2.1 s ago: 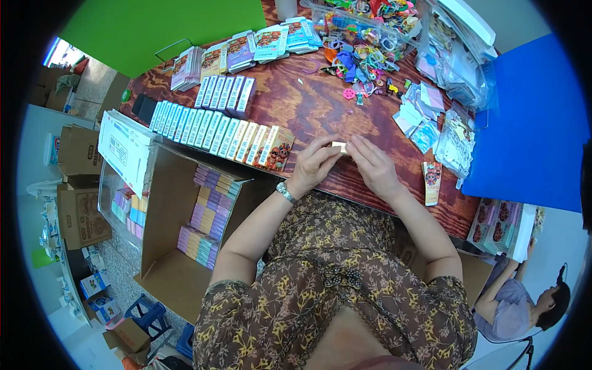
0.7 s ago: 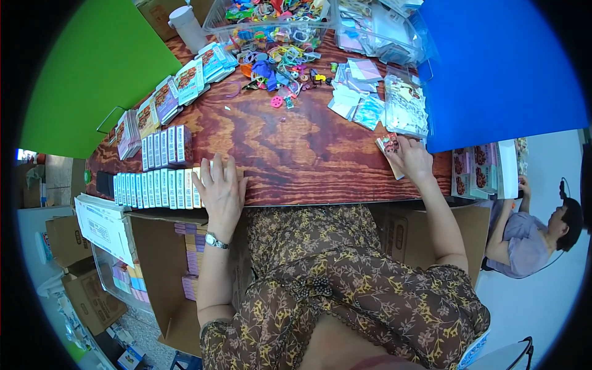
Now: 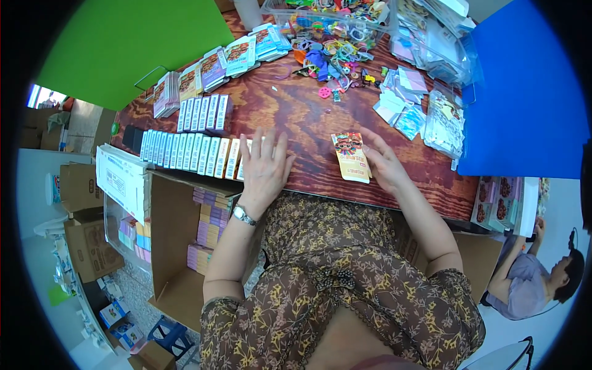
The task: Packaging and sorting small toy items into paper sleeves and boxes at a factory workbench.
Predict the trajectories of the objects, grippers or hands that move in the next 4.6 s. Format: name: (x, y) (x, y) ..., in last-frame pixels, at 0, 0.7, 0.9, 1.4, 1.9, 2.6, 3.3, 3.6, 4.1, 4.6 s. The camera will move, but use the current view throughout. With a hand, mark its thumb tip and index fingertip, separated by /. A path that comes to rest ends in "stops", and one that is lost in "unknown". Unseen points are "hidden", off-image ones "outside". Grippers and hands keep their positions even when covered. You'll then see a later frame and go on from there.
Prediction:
yellow printed toy box: (243, 165) (266, 168) stops
yellow printed toy box: (351, 156) (335, 153) (329, 155) (330, 156) (326, 152) stops
blue card packet: (410, 121) (410, 121) (410, 121) (410, 121) (414, 119) (415, 119) (411, 157) stops
white card packet: (388, 107) hidden hidden hidden hidden (383, 125) (397, 114) (384, 120) (393, 103) (395, 112)
left hand: (291, 158)/(281, 135) (346, 175)/(321, 139) (346, 179)/(320, 139) (342, 170)/(323, 149) (339, 166)/(318, 144) stops
right hand: (362, 146)/(358, 130) (372, 109)/(379, 92) (373, 111)/(379, 99) (374, 118)/(380, 97) (373, 123)/(377, 102) (380, 131)/(380, 104) (399, 101)/(401, 98) (387, 116)/(395, 97) (400, 110)/(401, 94) (405, 100)/(405, 96)

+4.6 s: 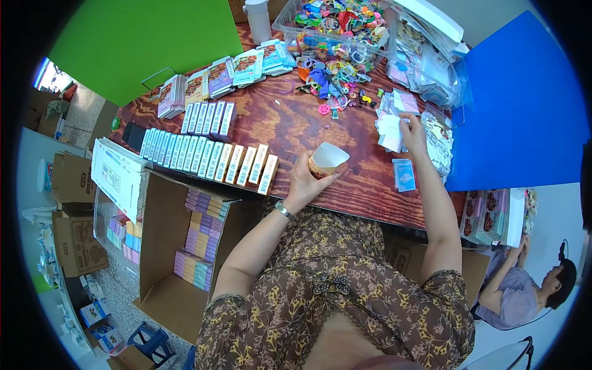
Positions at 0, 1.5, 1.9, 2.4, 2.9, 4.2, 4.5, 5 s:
yellow printed toy box: (327, 161) (321, 162) (322, 163) (317, 161) (318, 160) (318, 166) stops
white card packet: (391, 132) (322, 160) (323, 161) (317, 158) (316, 156) hidden hidden hidden
thin black stick toy: hidden hidden (339, 92) (331, 139) hidden (318, 166) (319, 167) hidden
small teal and white trinket: (335, 114) (335, 114) (335, 114) (335, 114) (335, 114) hidden hidden (351, 130)
left hand: (337, 175)/(318, 156) (332, 173)/(311, 148) (334, 175)/(313, 150) (329, 174)/(308, 151) stops
right hand: (401, 121)/(401, 118) (338, 86)/(344, 77) (339, 88)/(340, 78) (345, 128)/(342, 117) (325, 162)/(328, 154) (344, 116)/(339, 108) (350, 122)/(346, 116) (355, 130)/(348, 120)

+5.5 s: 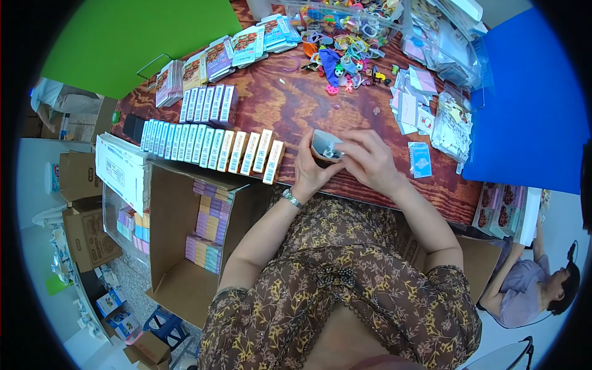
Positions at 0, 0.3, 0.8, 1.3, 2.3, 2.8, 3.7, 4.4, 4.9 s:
left hand: (343, 163)/(314, 130) (342, 166)/(314, 134) (318, 169)/(305, 149) (319, 171)/(311, 153) (325, 166)/(319, 150) (327, 167)/(321, 149) stops
right hand: (345, 158)/(341, 149) (344, 163)/(344, 153) (388, 142)/(387, 129) (451, 119)/(454, 114) (445, 125)/(448, 123) (438, 133)/(442, 129) (354, 150)/(355, 144) (346, 163)/(345, 153) (346, 155)/(339, 149)

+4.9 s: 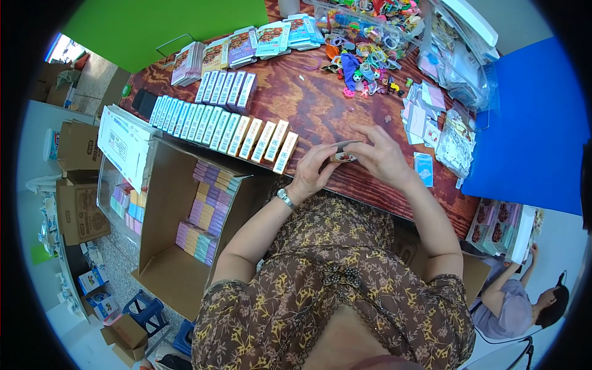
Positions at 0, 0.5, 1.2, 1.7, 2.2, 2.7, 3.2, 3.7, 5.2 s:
right hand: (355, 155)/(349, 148) (355, 155)/(346, 152) (355, 156)/(350, 147) (367, 155)/(360, 147) (360, 152)/(359, 138) (361, 157)/(358, 151) (350, 166)/(345, 152) (349, 160)/(344, 149) (350, 161)/(341, 148)

